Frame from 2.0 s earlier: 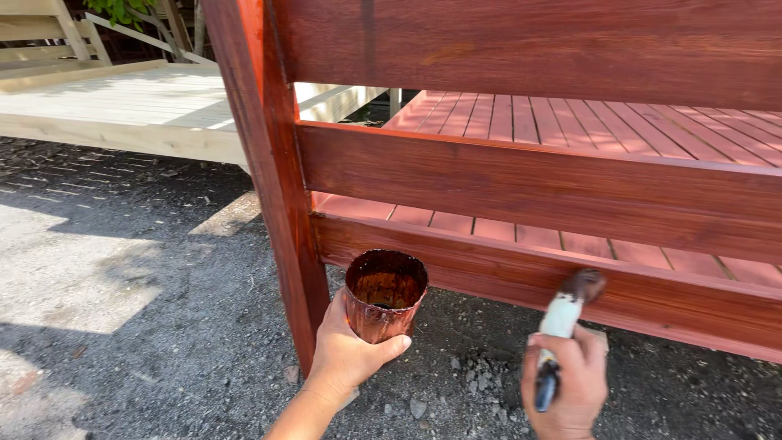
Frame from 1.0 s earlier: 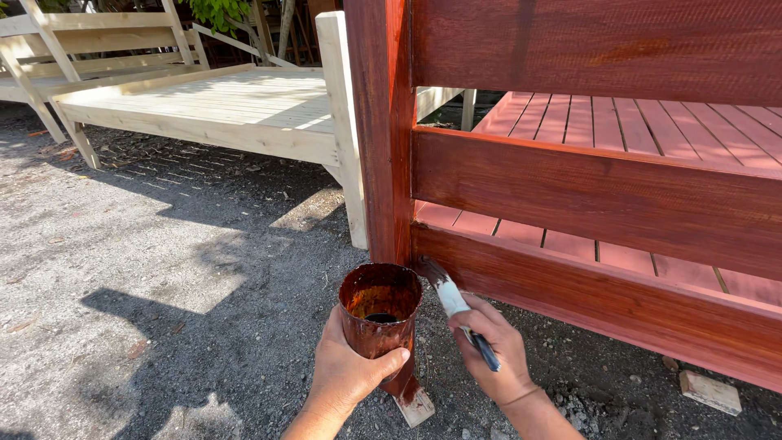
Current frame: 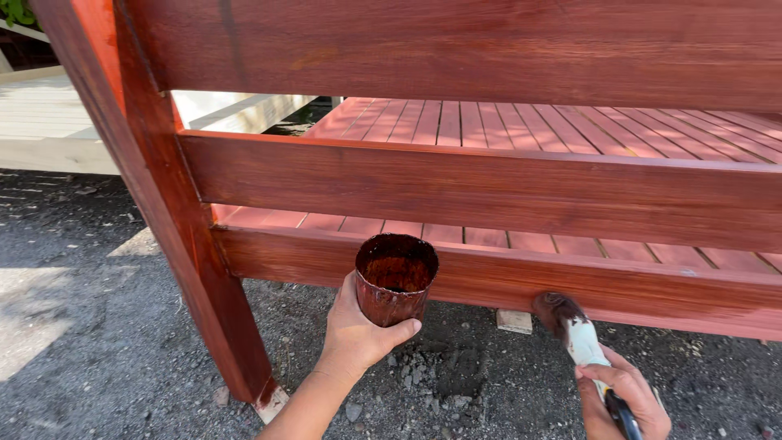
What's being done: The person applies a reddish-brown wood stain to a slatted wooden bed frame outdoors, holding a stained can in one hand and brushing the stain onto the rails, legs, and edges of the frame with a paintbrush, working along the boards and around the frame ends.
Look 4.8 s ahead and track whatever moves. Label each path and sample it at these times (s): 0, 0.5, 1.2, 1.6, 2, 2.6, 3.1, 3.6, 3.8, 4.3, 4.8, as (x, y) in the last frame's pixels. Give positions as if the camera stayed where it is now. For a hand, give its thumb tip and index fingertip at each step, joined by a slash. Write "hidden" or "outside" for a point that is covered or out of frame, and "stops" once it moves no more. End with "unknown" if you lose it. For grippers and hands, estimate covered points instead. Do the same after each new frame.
stain-coated can: (395, 279) (418, 286) (215, 310) (168, 317) (170, 320) (204, 304) (196, 304) (199, 301) (188, 298) (328, 272) (375, 275)
white and black paintbrush: (586, 352) (743, 360) (329, 319) (253, 333) (258, 320) (361, 321) (313, 296) (296, 304) (261, 287) (535, 323) (760, 336)
left hand: (416, 325)/(371, 270) (442, 334)/(393, 276) (242, 350)/(195, 302) (198, 353)/(156, 308) (198, 357)/(155, 308) (232, 341)/(192, 297) (225, 339)/(184, 293) (230, 336)/(189, 288) (222, 333)/(180, 286) (359, 313)/(315, 264) (404, 319)/(360, 265)
right hand: (579, 373)/(585, 370) (712, 369)/(725, 375) (307, 350)/(307, 338) (254, 359)/(247, 349) (261, 350)/(258, 339) (358, 344)/(357, 336) (307, 318)/(308, 312) (288, 329)/(286, 320) (261, 314)/(255, 306) (525, 345)/(534, 344) (708, 334)/(717, 334)

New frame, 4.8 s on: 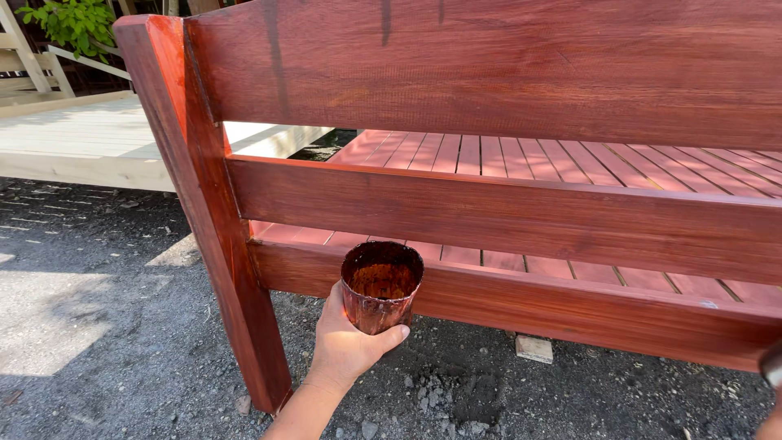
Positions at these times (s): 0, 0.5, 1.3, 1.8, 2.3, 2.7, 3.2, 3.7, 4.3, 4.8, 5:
stain-coated can: (380, 286) (243, 298) (177, 296) (181, 299) (251, 282) (303, 271) (382, 265) (331, 269) (313, 270) (475, 269) (540, 268)
white and black paintbrush: (773, 367) (391, 310) (258, 240) (251, 238) (326, 249) (461, 284) (780, 318) (517, 276) (379, 254) (595, 291) (716, 307)
left hand: (405, 329)/(367, 276) (270, 333)/(233, 285) (204, 329)/(168, 288) (207, 334)/(163, 290) (280, 321)/(239, 272) (335, 312)/(286, 267) (412, 312)/(361, 259) (364, 315)/(314, 262) (344, 315)/(293, 265) (505, 325)/(447, 260) (569, 330)/(505, 260)
right hand: (719, 363)/(728, 363) (379, 337)/(378, 323) (275, 251)/(263, 252) (268, 244)/(257, 246) (347, 262)/(334, 261) (472, 307)/(467, 297) (740, 337)/(732, 328) (537, 293)/(527, 290) (395, 264)/(378, 260) (616, 316)/(600, 307) (737, 335)/(723, 325)

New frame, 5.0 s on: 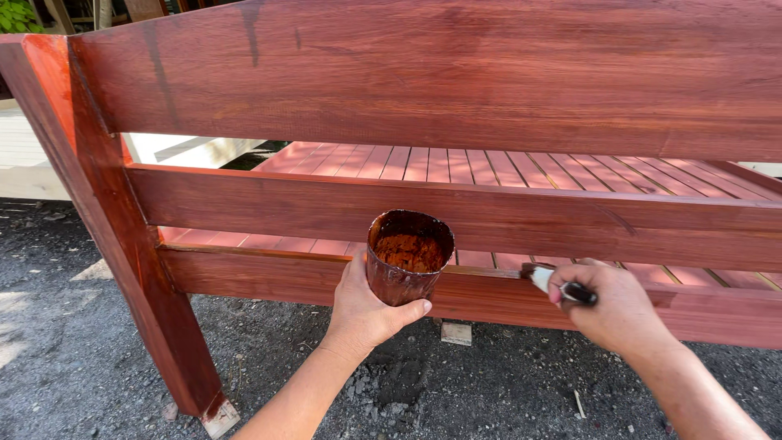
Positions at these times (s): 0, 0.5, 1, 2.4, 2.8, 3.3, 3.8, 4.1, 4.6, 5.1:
stain-coated can: (408, 257) (413, 251) (245, 256) (182, 292) (349, 275) (357, 273) (186, 289) (108, 295) (103, 298) (249, 282)
white and black paintbrush: (552, 282) (709, 290) (408, 264) (287, 288) (496, 323) (675, 342) (347, 325) (223, 311) (190, 320) (339, 331)
left hand: (426, 307)/(383, 252) (435, 299)/(387, 242) (274, 295)/(229, 249) (206, 327)/(164, 283) (368, 317)/(327, 264) (376, 316)/(337, 261) (207, 325)/(174, 281) (134, 330)/(91, 287) (128, 334)/(91, 291) (269, 322)/(229, 277)
right hand: (567, 304)/(556, 296) (718, 303)/(706, 298) (419, 275)/(406, 272) (284, 306)/(289, 300) (490, 339)/(498, 342) (643, 348)/(652, 355) (325, 341)/(329, 341) (201, 338)/(203, 330) (190, 346)/(185, 337) (336, 353)/(342, 349)

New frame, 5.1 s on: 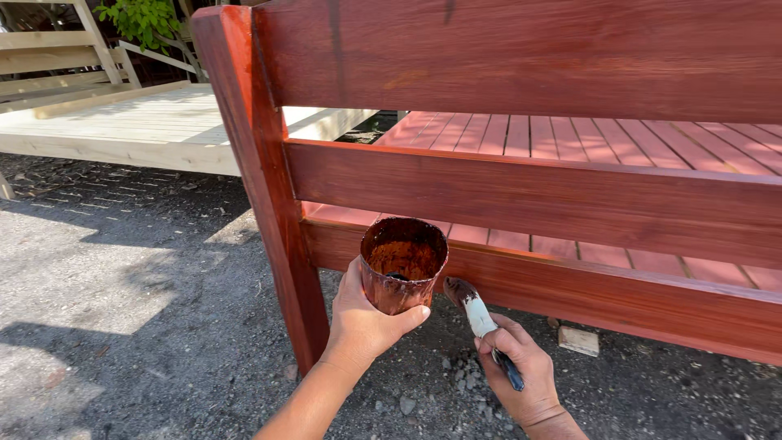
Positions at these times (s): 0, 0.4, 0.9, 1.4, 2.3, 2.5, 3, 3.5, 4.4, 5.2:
stain-coated can: (401, 265) (630, 280) outside outside outside outside outside outside outside outside
white and black paintbrush: (483, 324) (708, 371) outside outside outside outside outside outside outside outside
left hand: (425, 311)/(378, 257) (686, 346)/(593, 271) outside outside outside outside outside outside outside outside
right hand: (478, 347)/(488, 345) (706, 406)/(720, 399) outside outside outside outside outside outside outside outside

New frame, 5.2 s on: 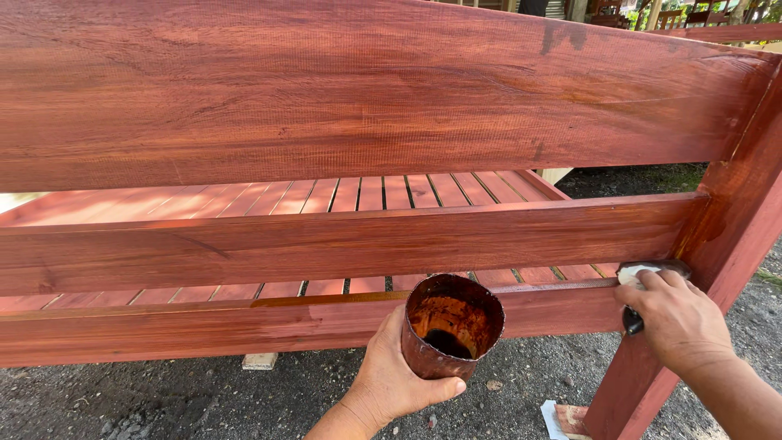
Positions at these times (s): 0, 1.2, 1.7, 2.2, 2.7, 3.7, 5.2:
stain-coated can: (450, 326) (345, 322) (180, 324) (98, 335) (266, 322) (458, 320) (493, 315)
white and black paintbrush: (641, 284) (474, 280) (340, 301) (189, 332) (463, 330) (606, 347) (649, 324)
left hand: (464, 385)/(432, 305) (358, 377)/(336, 305) (201, 376)/(172, 307) (123, 382)/(95, 317) (282, 371)/(256, 301) (475, 375)/(437, 301) (515, 370)/(472, 299)
right hand: (649, 317)/(624, 299) (473, 296)/(474, 288) (345, 316)/(332, 307) (178, 350)/(178, 339) (455, 342)/(466, 334) (593, 356)/(604, 360) (623, 328)/(638, 335)

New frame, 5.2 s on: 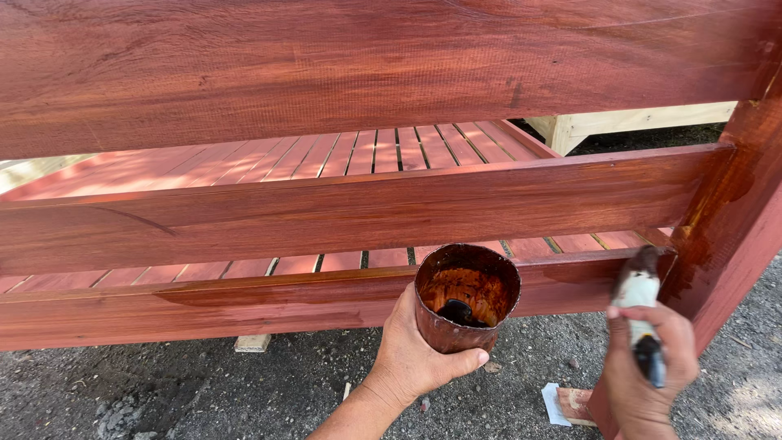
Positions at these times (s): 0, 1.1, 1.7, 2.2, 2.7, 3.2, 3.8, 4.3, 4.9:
stain-coated can: (464, 298) (273, 296) (21, 315) outside (181, 295) (179, 297) outside outside outside
white and black paintbrush: (639, 306) (618, 311) (182, 338) (150, 340) (494, 312) (570, 271) (132, 299) outside (279, 328)
left hand: (484, 358)/(444, 281) (302, 341)/(263, 279) (60, 357)/(10, 304) (7, 370)/outside (210, 337)/(171, 286) (208, 337)/(169, 286) outside outside outside
right hand: (610, 309)/(626, 317) (581, 310)/(594, 321) (171, 372)/(160, 359) (146, 366)/(135, 353) (487, 331)/(494, 333) (570, 281)/(563, 274) (146, 317)/(120, 309) outside (275, 333)/(279, 335)

